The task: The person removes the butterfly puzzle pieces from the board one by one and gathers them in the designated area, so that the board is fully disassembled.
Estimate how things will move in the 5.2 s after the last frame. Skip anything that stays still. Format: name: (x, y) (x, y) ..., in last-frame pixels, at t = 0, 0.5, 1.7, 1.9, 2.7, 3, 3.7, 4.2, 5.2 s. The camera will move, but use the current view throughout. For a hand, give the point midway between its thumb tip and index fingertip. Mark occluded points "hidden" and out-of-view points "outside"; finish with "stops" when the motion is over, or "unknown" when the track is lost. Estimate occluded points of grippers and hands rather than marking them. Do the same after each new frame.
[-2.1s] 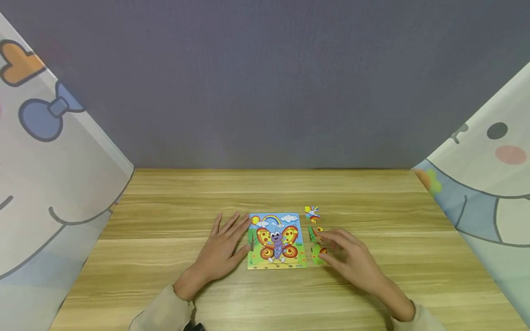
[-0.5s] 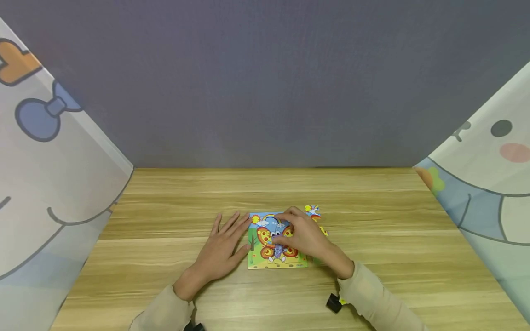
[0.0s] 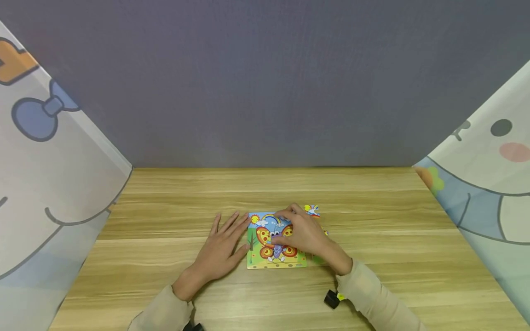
rainbow and sky puzzle piece: (273, 222) (273, 222) (273, 222) (273, 222) (274, 222) (272, 222) (276, 220) (288, 217) (320, 210)
right hand: (271, 232) (270, 233) (271, 231) (271, 230) (272, 229) (272, 229) (276, 225) (289, 221) (324, 213)

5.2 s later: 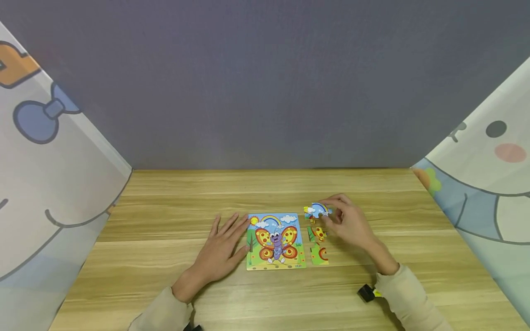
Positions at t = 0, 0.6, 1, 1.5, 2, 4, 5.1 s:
rainbow and sky puzzle piece: (319, 211) (327, 212) stops
right hand: (323, 214) (332, 215) (334, 215) (334, 215) (335, 211) (287, 235) (273, 244)

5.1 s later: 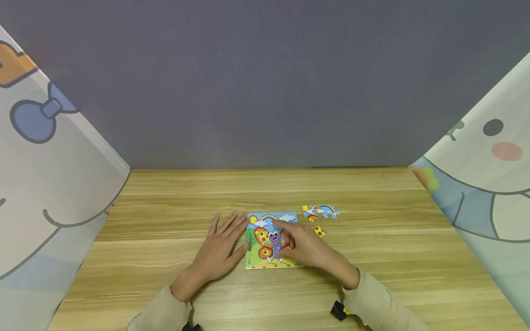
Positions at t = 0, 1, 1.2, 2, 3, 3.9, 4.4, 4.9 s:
butterfly face puzzle piece: (274, 238) (275, 237) (275, 237) (275, 236) (281, 232) (298, 230) (309, 232) (320, 233)
right hand: (271, 243) (271, 245) (272, 245) (273, 239) (279, 233) (300, 234) (311, 238) (324, 239)

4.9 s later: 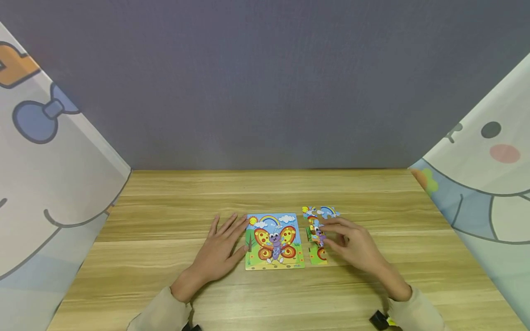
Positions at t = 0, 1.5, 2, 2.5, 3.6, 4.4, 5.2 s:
butterfly face puzzle piece: (320, 234) (333, 232) stops
right hand: (323, 240) (340, 239) (341, 239) (340, 238) (330, 239) (300, 242) (276, 254)

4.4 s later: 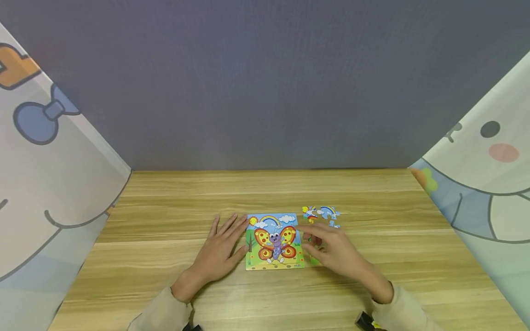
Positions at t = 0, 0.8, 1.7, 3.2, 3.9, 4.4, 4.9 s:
butterfly lower body puzzle piece: (274, 256) (274, 256) (274, 256) (274, 255) (275, 256) (277, 255) (290, 254)
right hand: (301, 242) (277, 254) (273, 265) (273, 265) (275, 267) (278, 266) (292, 264)

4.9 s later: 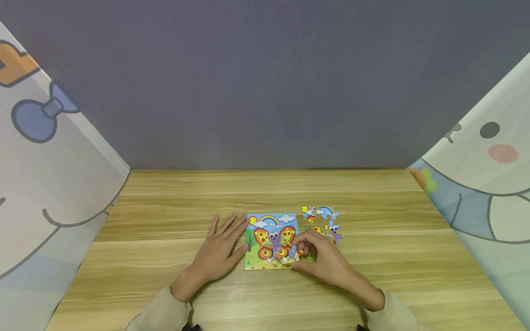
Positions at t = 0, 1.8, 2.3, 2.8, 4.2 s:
butterfly lower body puzzle piece: (289, 254) (339, 252) (341, 254) stops
right hand: (292, 263) (344, 261) (346, 264) (346, 264) (342, 249)

